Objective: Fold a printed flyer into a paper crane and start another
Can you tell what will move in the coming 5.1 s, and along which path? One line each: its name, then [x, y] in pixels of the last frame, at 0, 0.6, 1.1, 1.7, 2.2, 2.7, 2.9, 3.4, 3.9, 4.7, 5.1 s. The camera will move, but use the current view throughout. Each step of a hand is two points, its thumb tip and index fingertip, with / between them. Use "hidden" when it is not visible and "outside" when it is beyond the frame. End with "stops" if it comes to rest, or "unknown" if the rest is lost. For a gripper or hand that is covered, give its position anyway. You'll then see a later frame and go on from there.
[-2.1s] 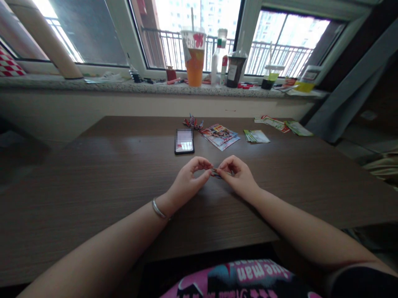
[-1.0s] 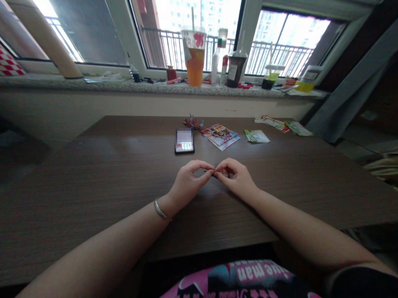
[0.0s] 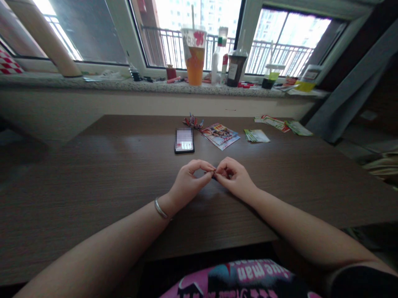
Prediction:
paper crane folded from a cream and orange flyer: [213, 173] [213, 174] [214, 171] [210, 168] [211, 170] [213, 167] [216, 170] [218, 175] [215, 182] [213, 182] [212, 178]
left hand: [212, 173]/[212, 174] [211, 170]/[212, 171] [219, 177]/[217, 171] [218, 171]/[214, 173] [218, 171]/[214, 174] [217, 173]/[215, 170] [219, 178]/[215, 169] [221, 183]/[220, 175] [221, 184]/[216, 185] [221, 180]/[215, 181] [220, 177]/[217, 178]
right hand: [214, 175]/[218, 176] [212, 175]/[216, 175] [215, 168]/[219, 169] [215, 170]/[216, 169] [212, 175]/[219, 176] [215, 170]/[217, 168] [219, 166]/[217, 162] [222, 172]/[222, 168] [223, 179]/[223, 178] [221, 177]/[220, 179] [220, 174]/[218, 175]

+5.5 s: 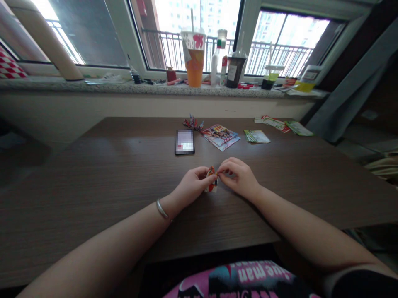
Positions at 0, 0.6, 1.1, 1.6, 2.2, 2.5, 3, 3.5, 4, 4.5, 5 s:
paper crane folded from a cream and orange flyer: [212, 180] [210, 176] [209, 177] [208, 176] [206, 170] [208, 173] [213, 167] [214, 168] [216, 172] stops
right hand: [220, 174]/[218, 175] [218, 175]/[218, 177] [218, 175]/[218, 176] [217, 177]/[218, 179] [216, 177]/[217, 178] [213, 178]/[214, 177] [216, 172]/[218, 174] [216, 171]/[215, 170] [222, 166]/[219, 170] [220, 170]/[219, 170] [220, 173]/[222, 173]

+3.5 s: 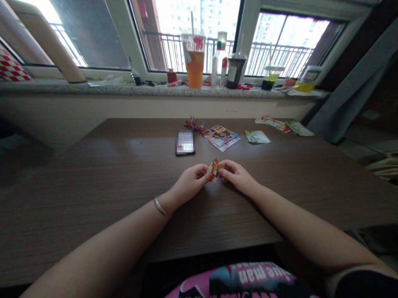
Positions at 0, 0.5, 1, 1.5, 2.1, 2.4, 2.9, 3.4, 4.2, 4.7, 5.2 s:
paper crane folded from a cream and orange flyer: [214, 169] [216, 172] [216, 173] [218, 173] [216, 167] [213, 152] stops
left hand: [216, 175]/[214, 177] [215, 175]/[215, 175] [215, 175]/[214, 178] [216, 176]/[217, 177] [211, 174]/[215, 169] [213, 158]/[214, 155] [211, 151]/[213, 156] [213, 150]/[212, 153] [215, 152]/[213, 152] [210, 148]/[208, 151] [211, 150]/[209, 155]
right hand: [216, 172]/[215, 170] [222, 166]/[219, 170] [220, 171]/[219, 170] [220, 174]/[222, 173] [217, 169]/[221, 170] [214, 156]/[217, 158] [219, 148]/[223, 152] [218, 147]/[224, 152] [216, 152]/[216, 155] [216, 149]/[216, 151] [215, 150]/[218, 155]

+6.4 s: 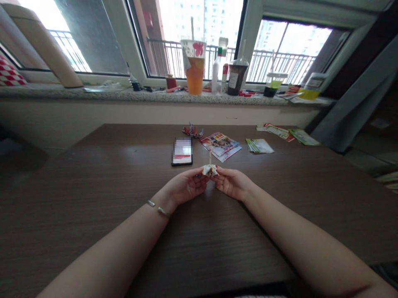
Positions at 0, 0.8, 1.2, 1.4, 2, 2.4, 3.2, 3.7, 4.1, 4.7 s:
paper crane folded from a cream and orange flyer: [210, 170] [212, 166] [211, 165] [212, 165] [212, 163] [212, 160] [212, 158] [217, 164] [220, 158] [199, 150]
left hand: [203, 169]/[207, 168] [202, 167]/[206, 168] [202, 168]/[205, 169] [203, 167]/[205, 168] [201, 165]/[206, 166] [198, 162]/[201, 164] [199, 161]/[203, 163] [205, 166]/[210, 172] [206, 181]/[209, 180] [207, 188]/[208, 181]
right hand: [214, 170]/[212, 167] [216, 166]/[213, 165] [217, 164]/[216, 165] [216, 165]/[215, 164] [220, 162]/[217, 164] [222, 162]/[219, 163] [226, 157]/[229, 156] [222, 161]/[224, 164] [226, 156]/[227, 159] [205, 148]/[206, 147]

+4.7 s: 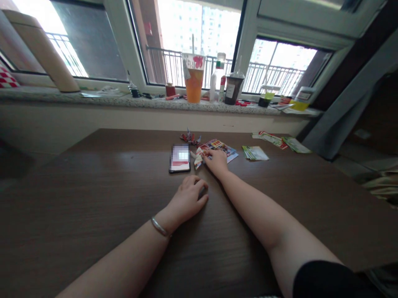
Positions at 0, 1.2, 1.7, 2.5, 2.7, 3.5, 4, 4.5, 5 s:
square printed flyer with a cream back: [219, 150] [225, 157] [233, 164] [233, 162] [234, 163] [215, 184] [219, 189] stops
stack of colorful square flyers: [221, 152] [226, 156] [232, 163] stops
right hand: [204, 156]/[205, 155] [221, 168]/[221, 159] [227, 178]/[230, 171] [236, 172]/[237, 174] [237, 173]/[237, 174] [231, 195]/[226, 196] [230, 193]/[228, 187] [229, 207]/[223, 187] [233, 198]/[220, 190]

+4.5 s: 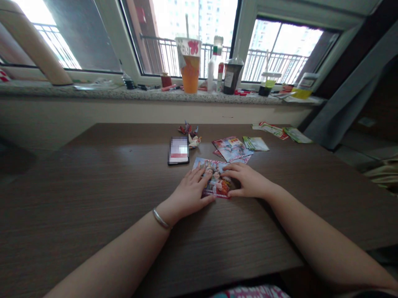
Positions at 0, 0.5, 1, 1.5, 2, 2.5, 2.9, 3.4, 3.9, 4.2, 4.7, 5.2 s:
square printed flyer with a cream back: [215, 178] [215, 177] [215, 181] [223, 189] [222, 193] [219, 193] [218, 194] [213, 199] [213, 201] [214, 203] [217, 204] [216, 204]
left hand: [216, 198]/[213, 174] [215, 193]/[213, 174] [208, 187]/[209, 174] [213, 192]/[218, 187] [213, 189]/[215, 184] [214, 190]/[217, 188] [212, 189]/[215, 179] [209, 186]/[203, 176] [210, 188]/[204, 179] [209, 189]/[204, 183] [210, 189]/[208, 180] [210, 189]/[207, 184]
right hand: [227, 196]/[220, 178] [231, 187]/[217, 180] [231, 185]/[226, 187] [232, 176]/[226, 178] [226, 179]/[225, 181] [222, 181]/[217, 181] [220, 183]/[212, 179] [215, 189]/[207, 181] [216, 190]/[208, 182] [215, 192]/[207, 182] [219, 183]/[218, 184] [219, 184]/[217, 183]

